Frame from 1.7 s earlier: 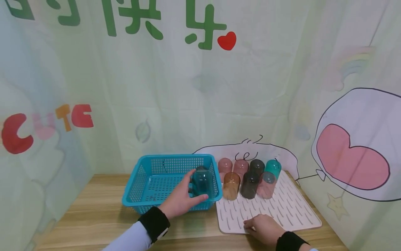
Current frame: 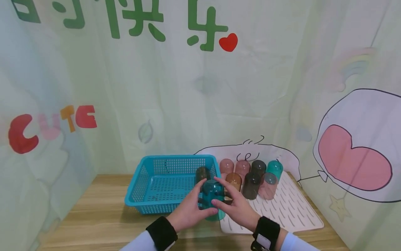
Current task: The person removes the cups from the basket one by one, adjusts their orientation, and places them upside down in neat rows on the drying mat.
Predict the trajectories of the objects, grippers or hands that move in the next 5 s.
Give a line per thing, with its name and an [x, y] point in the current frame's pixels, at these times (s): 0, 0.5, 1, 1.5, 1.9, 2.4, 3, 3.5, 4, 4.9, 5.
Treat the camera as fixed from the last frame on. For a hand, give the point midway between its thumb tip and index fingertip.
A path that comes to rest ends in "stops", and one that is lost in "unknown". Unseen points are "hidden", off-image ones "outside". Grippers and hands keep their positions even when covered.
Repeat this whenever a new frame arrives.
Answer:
teal translucent cup: [212, 198] [219, 197] [234, 191] [255, 175] [271, 166] [287, 166] [288, 179] [285, 184] stops
left hand: [204, 191] [197, 188] [189, 199] stops
right hand: [207, 187] [212, 185] [227, 180] [249, 166] [265, 158] [283, 158] [282, 173] [280, 178] [280, 179] [245, 210] [243, 215]

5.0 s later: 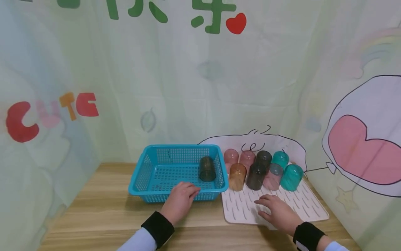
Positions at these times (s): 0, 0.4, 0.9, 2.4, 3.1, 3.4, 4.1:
left hand: [193, 191] [193, 190] [193, 190] [195, 154] [201, 159] stops
right hand: [248, 206] [245, 216] stops

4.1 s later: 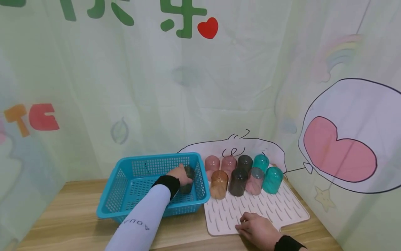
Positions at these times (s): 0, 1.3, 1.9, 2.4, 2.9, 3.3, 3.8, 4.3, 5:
amber translucent cup: [187, 180] [180, 164] [181, 175] [186, 184] [191, 187] [196, 192] [198, 195] [202, 197] [210, 192]
left hand: [179, 171] [170, 159] [170, 169] [175, 177] [180, 180] [184, 183] [187, 186] [191, 188] [186, 193]
right hand: [228, 229] [228, 230] [228, 232] [228, 232] [229, 231] [230, 232] [224, 212] [201, 180] [204, 179]

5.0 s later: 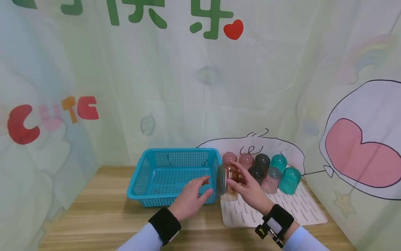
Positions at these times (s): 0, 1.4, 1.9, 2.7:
amber translucent cup: [227, 182] [239, 196] [237, 197] [236, 198]
left hand: [205, 183] [189, 194] stops
right hand: [222, 171] [232, 189] [229, 191] [229, 191]

